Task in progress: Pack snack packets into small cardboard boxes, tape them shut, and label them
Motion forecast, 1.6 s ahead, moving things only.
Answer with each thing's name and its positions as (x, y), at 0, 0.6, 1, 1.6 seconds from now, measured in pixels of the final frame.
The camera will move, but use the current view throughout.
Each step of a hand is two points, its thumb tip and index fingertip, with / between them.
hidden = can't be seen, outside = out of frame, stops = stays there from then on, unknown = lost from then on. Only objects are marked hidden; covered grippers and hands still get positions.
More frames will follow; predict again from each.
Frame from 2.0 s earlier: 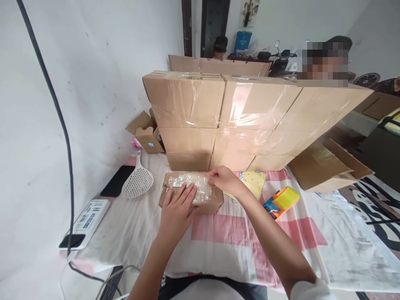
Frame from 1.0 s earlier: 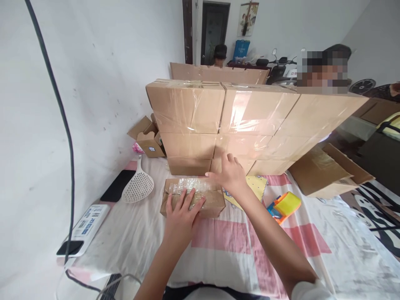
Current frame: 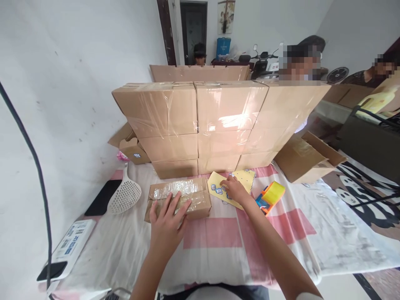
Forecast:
small blue-edged label sticker: hidden (228, 182) (215, 196) (209, 197)
right hand: (228, 188)/(220, 186) (230, 181)/(229, 181) (214, 194)/(213, 191) (211, 198)/(211, 190)

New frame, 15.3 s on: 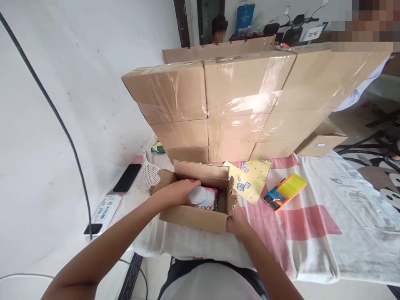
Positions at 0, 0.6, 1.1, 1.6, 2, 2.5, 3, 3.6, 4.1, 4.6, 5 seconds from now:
orange and blue tape dispenser with yellow roll: (285, 192) (285, 192) (285, 192) (285, 192) (285, 192) (284, 193) (281, 195) (273, 196) (282, 194) (285, 197) (296, 198)
left hand: (194, 204)/(199, 192) (167, 201)/(141, 184) (170, 215)/(172, 191) (176, 194)/(173, 186) (198, 206)/(195, 197) (197, 207)/(195, 197) (204, 215)/(206, 207) (271, 211)/(263, 203) (277, 208)/(273, 209) (275, 217)/(270, 214) (276, 234)/(275, 233)

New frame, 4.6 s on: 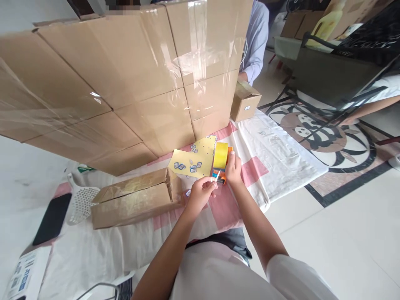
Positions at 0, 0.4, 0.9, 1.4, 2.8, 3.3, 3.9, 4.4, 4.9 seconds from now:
orange and blue tape dispenser with yellow roll: (221, 163) (229, 160) (223, 160) (226, 161) hidden hidden (224, 185) (233, 157) (231, 157)
strip of clear tape: hidden (222, 188) (220, 186) (218, 186) (221, 202) (218, 207) (211, 214) (202, 215) (193, 215)
left hand: (219, 183)/(217, 181) (222, 196)/(222, 195) (219, 194)/(221, 193) (216, 196)/(217, 195) (220, 199)/(220, 207) (216, 203)/(217, 211) (206, 212)/(209, 214) (198, 217)/(201, 216) (189, 219)/(193, 214)
right hand: (232, 150)/(228, 163) (245, 146)/(236, 156) (230, 148)/(222, 146) (231, 147)/(226, 151) unknown

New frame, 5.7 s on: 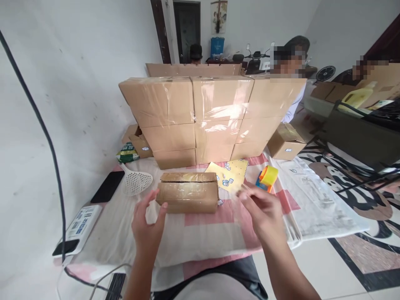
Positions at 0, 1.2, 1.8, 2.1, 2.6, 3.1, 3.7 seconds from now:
small blue-edged label sticker: (226, 182) (226, 182) (226, 182) (225, 185) (231, 181) (239, 198) (244, 195)
left hand: (163, 203)/(152, 190) (177, 204)/(182, 194) (177, 205)/(181, 198) (178, 207)/(181, 197) (207, 222)/(214, 222) (237, 196)/(238, 203) (236, 183)/(238, 188)
right hand: (239, 196)/(239, 206) (242, 171)/(245, 170) (229, 183)/(229, 181) (227, 186)/(226, 186) (232, 182)/(231, 184) (243, 201)/(238, 200) (249, 195)/(247, 196)

